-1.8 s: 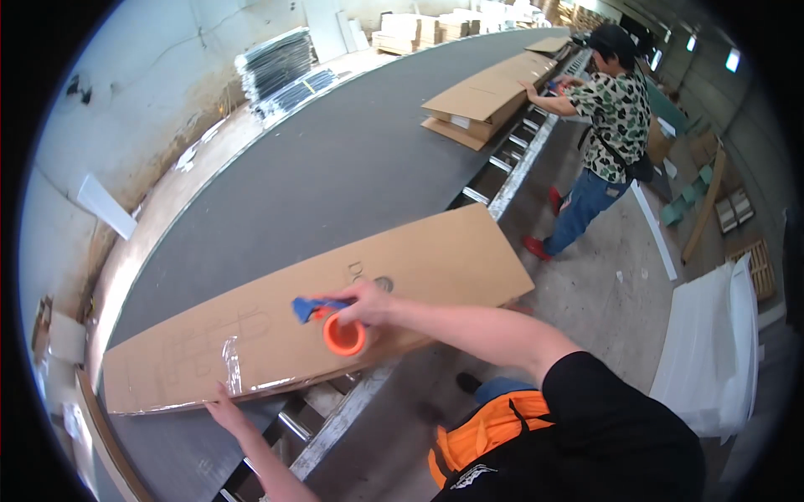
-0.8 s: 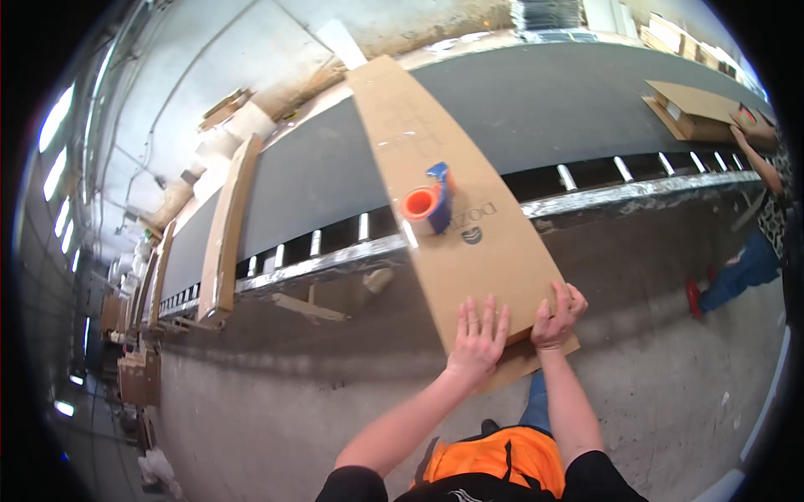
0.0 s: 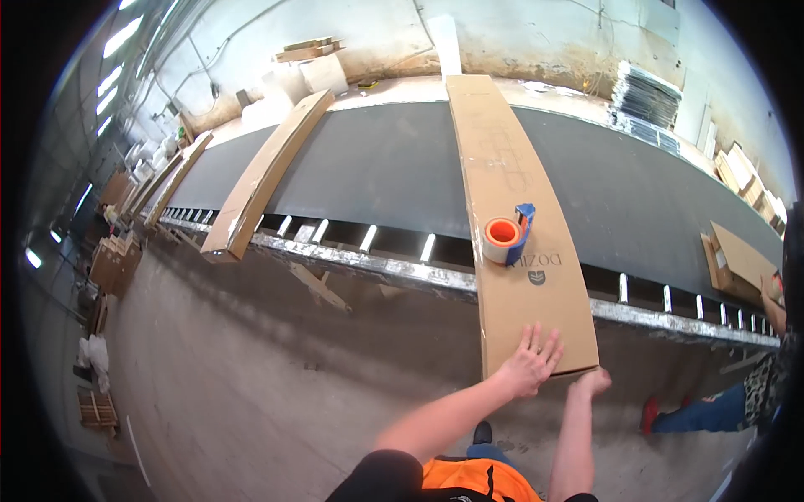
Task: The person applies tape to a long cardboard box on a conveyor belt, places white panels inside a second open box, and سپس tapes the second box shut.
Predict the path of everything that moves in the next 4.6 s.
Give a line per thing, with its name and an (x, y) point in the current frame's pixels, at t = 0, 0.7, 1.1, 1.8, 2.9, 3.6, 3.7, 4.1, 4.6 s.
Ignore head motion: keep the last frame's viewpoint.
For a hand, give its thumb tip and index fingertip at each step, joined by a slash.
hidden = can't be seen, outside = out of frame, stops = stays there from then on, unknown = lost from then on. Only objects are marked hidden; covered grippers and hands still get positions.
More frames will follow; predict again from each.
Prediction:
long Dozily cardboard box: (518, 207) (492, 198) (496, 215) (484, 214) (476, 216) (480, 238) (475, 239) (468, 246) (466, 248)
orange and blue tape dispenser: (509, 236) (583, 286) (569, 377) (518, 364) (534, 411) (365, 380) (359, 353) (368, 368) (376, 298)
left hand: (557, 386)/(585, 350) (537, 384)/(558, 344) (520, 369)/(542, 323) (464, 380)/(471, 317) (434, 374)/(452, 340) (541, 351)/(547, 351) (543, 348)/(553, 348) (540, 338)/(554, 332) (539, 331)/(542, 325)
right hand: (617, 363)/(625, 356) (568, 286)/(569, 255) (574, 382)/(574, 362) (516, 370)/(515, 347) (558, 409)/(550, 383) (377, 395)/(407, 382) (366, 364)/(395, 356) (379, 383)/(401, 369) (369, 337)/(392, 322)

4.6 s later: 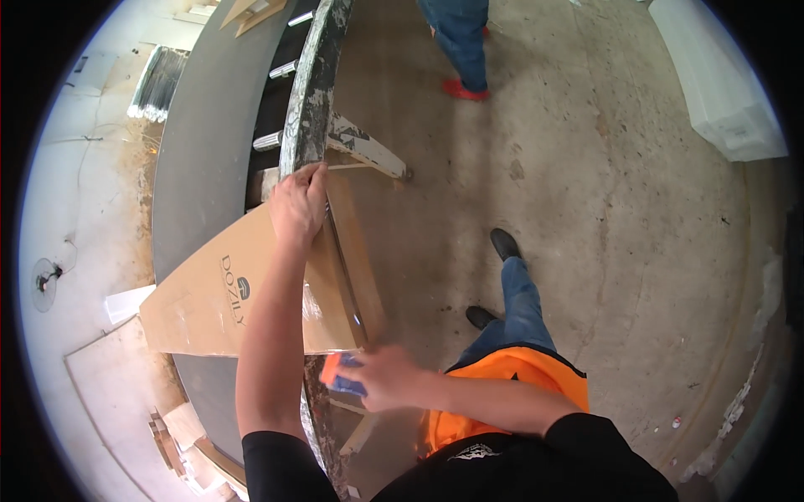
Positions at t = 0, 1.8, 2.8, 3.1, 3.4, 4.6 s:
long Dozily cardboard box: (224, 295) (212, 344) (195, 339) (217, 361) (242, 413) (240, 411)
orange and blue tape dispenser: (348, 375) (402, 390) (289, 324) stops
left hand: (319, 168)/(319, 165) outside (238, 290)/(219, 281) (274, 320)/(251, 312) (361, 414)/(316, 403) (379, 428)/(328, 422)
right hand: (375, 395)/(352, 367) (421, 395)/(389, 379) (189, 228)/(193, 206) (231, 248)/(241, 222) (319, 342)/(316, 310) (347, 343)/(342, 345)

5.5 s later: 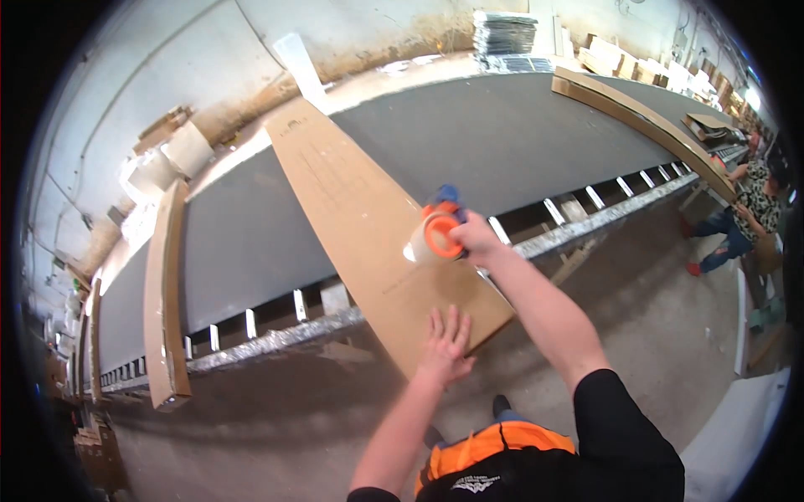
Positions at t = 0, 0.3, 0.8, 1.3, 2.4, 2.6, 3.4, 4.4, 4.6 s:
long Dozily cardboard box: (367, 226) (372, 236) (373, 240) (351, 247) (345, 247) (337, 246) (338, 263) (312, 273) (301, 259)
orange and blue tape dispenser: (441, 227) (496, 264) (491, 349) (486, 410) (511, 315) (483, 402) (325, 407) (340, 443) (419, 400)
left hand: (468, 361)/(464, 317) (467, 357)/(460, 313) (454, 360)/(443, 316) (399, 391)/(388, 342) (383, 406)/(385, 367) (370, 408)/(370, 371) (463, 334)/(459, 327) (406, 357)/(414, 349) (379, 383)/(388, 348)
right hand: (439, 234)/(432, 218) (506, 270)/(495, 242) (497, 378)/(498, 348) (482, 407)/(479, 393) (526, 330)/(506, 309) (492, 398)/(471, 371) (316, 416)/(335, 397) (341, 450)/(344, 423) (422, 408)/(424, 377)

